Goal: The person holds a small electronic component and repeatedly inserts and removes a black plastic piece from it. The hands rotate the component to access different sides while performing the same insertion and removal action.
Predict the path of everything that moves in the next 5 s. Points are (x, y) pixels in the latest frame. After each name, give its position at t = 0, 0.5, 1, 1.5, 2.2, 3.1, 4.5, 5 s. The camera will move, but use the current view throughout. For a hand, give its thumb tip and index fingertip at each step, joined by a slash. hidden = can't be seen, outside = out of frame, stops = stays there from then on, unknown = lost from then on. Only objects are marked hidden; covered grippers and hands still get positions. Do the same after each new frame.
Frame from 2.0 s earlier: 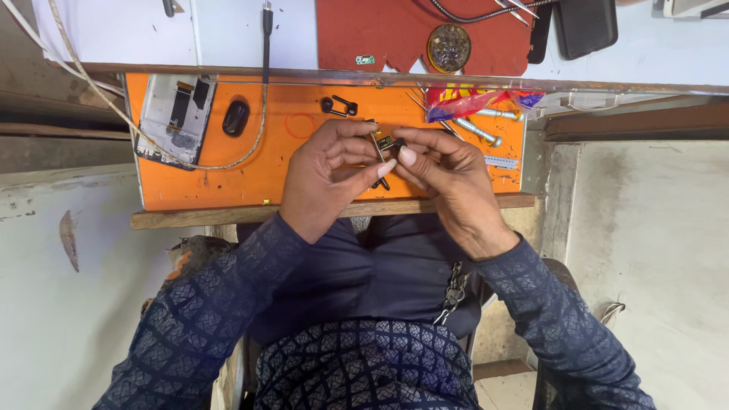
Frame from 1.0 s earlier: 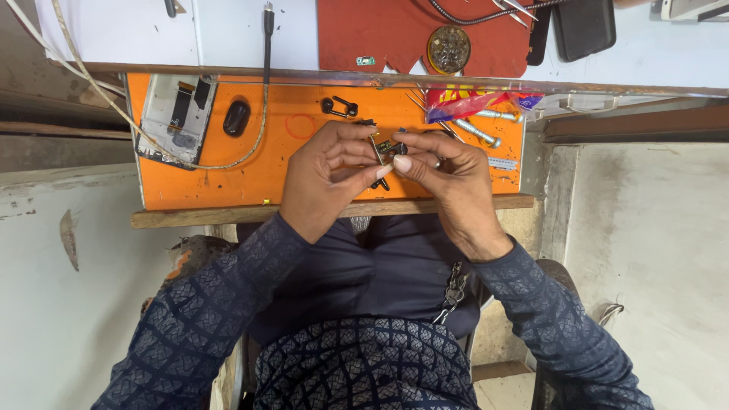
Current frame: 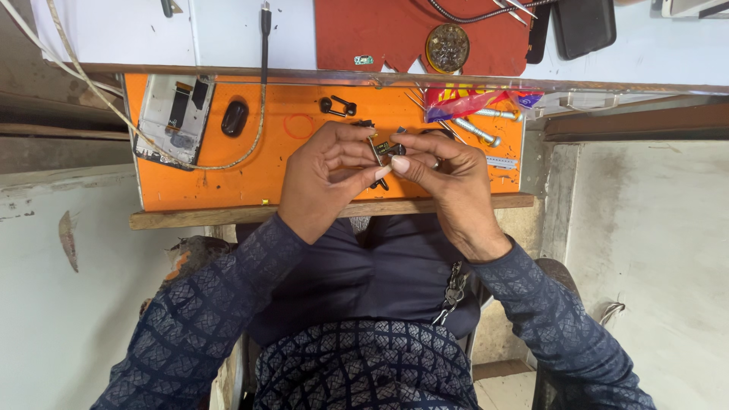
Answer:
right hand: (396, 167)/(398, 140) (413, 156)/(414, 125) (409, 151)/(408, 131) (404, 155)/(404, 133) (402, 157)/(402, 136) (401, 160)/(402, 138) (410, 152)/(404, 142) (408, 151)/(399, 139)

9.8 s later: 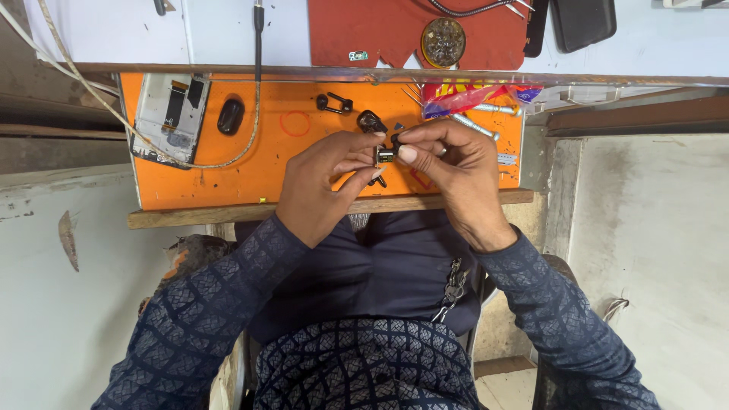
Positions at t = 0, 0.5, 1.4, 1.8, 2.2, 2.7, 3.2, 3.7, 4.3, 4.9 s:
small circuit board with battery: (383, 154) (383, 154) (380, 143) (378, 140) (380, 145) (376, 147) (374, 146) (375, 150) stops
black wireless earbud: (395, 141) (395, 142) (403, 133) (403, 134) (403, 136) (421, 128) (419, 130) (408, 140) (404, 145) (402, 145)
left hand: (377, 172)/(379, 139) (376, 172)/(379, 138) (377, 171)/(371, 126) (374, 167)/(370, 124) (376, 172)/(376, 132) (361, 158)/(377, 137) (356, 159)/(378, 137) (367, 168)/(378, 137) (371, 172)/(377, 137) (375, 171)/(382, 138)
right hand: (405, 154)/(407, 138) (404, 152)/(405, 137) (411, 148)/(411, 128) (409, 151)/(408, 126) (411, 151)/(413, 121) (441, 127)/(424, 122) (436, 133)/(420, 125) (420, 146)/(416, 126) (407, 160)/(408, 136) (407, 159)/(410, 134)

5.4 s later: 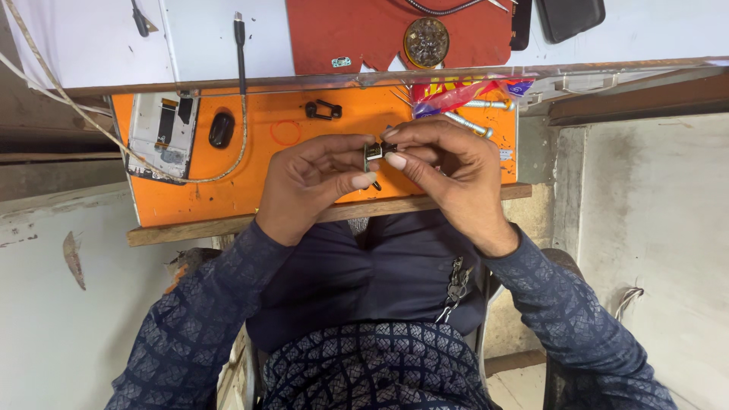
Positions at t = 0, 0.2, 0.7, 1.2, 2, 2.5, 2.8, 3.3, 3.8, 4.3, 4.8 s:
small circuit board with battery: (371, 154) (373, 154) (370, 153) (369, 150) (365, 147) (357, 140) (359, 139) (364, 143) (364, 143) (367, 147) (370, 149)
black wireless earbud: (388, 147) (388, 147) (387, 149) (387, 149) (387, 147) (390, 164) (392, 173) (394, 187) stops
black wireless earbud: (376, 184) (376, 184) (376, 184) (376, 184) (376, 184) (376, 184) (365, 186) (391, 142) (382, 149) (384, 151) (386, 156)
left hand: (367, 182)/(368, 142) (367, 182)/(367, 141) (363, 180)/(364, 140) (364, 177)/(363, 136) (359, 177)/(358, 133) (355, 168)/(350, 123) (355, 170)/(353, 124) (358, 172)/(356, 127) (360, 173)/(354, 129) (360, 175)/(358, 130) (362, 177)/(360, 133)
right hand: (397, 160)/(396, 136) (397, 159)/(396, 135) (394, 160)/(394, 138) (396, 162)/(396, 137) (399, 158)/(397, 137) (384, 188)/(375, 171) (382, 202)/(366, 180) (395, 155)/(393, 128) (397, 152)/(394, 138) (392, 161)/(395, 139) (394, 159)/(403, 126)

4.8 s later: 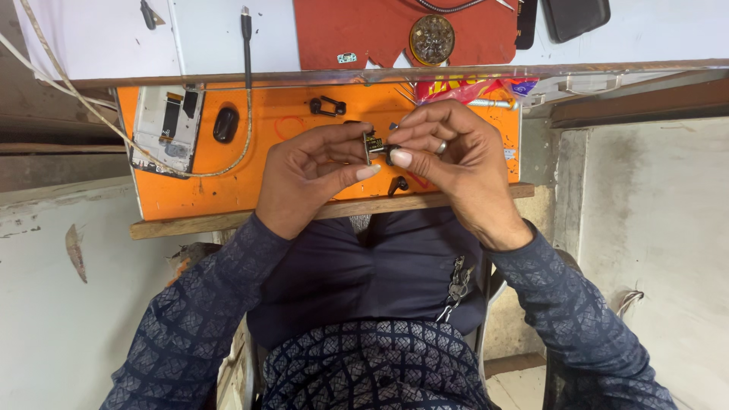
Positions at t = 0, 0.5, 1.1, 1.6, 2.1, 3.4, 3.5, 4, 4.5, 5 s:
right hand: (398, 156)/(407, 124) (400, 157)/(408, 122) (396, 161)/(406, 122) (395, 162)/(402, 126) (402, 151)/(408, 121) (402, 148)/(406, 128) (402, 147)/(406, 127) (398, 152)/(405, 134) (397, 155)/(402, 134) (399, 158)/(399, 141)

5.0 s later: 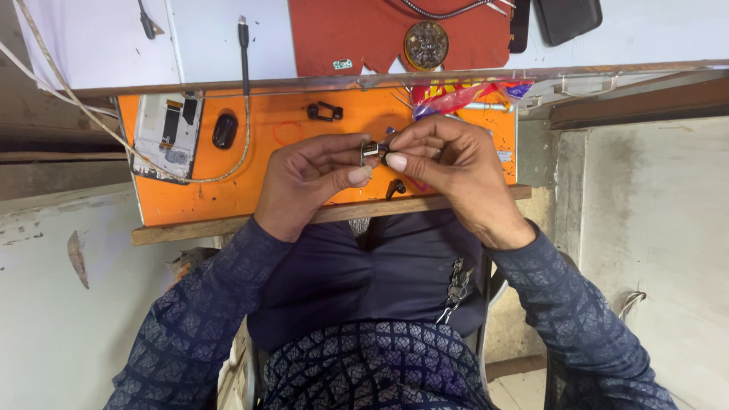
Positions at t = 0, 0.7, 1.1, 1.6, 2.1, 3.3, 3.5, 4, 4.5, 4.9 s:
black wireless earbud: (384, 149) (386, 150) (387, 132) (389, 134) (387, 137) (390, 140) (390, 141) stops
right hand: (396, 162)/(395, 145) (402, 159)/(395, 140) (402, 147)/(398, 126) (400, 151)/(403, 130) (399, 152)/(400, 133) (402, 158)/(404, 144) (401, 158)/(402, 146) (401, 160)/(401, 149) (402, 158)/(401, 150) (397, 161)/(397, 153)

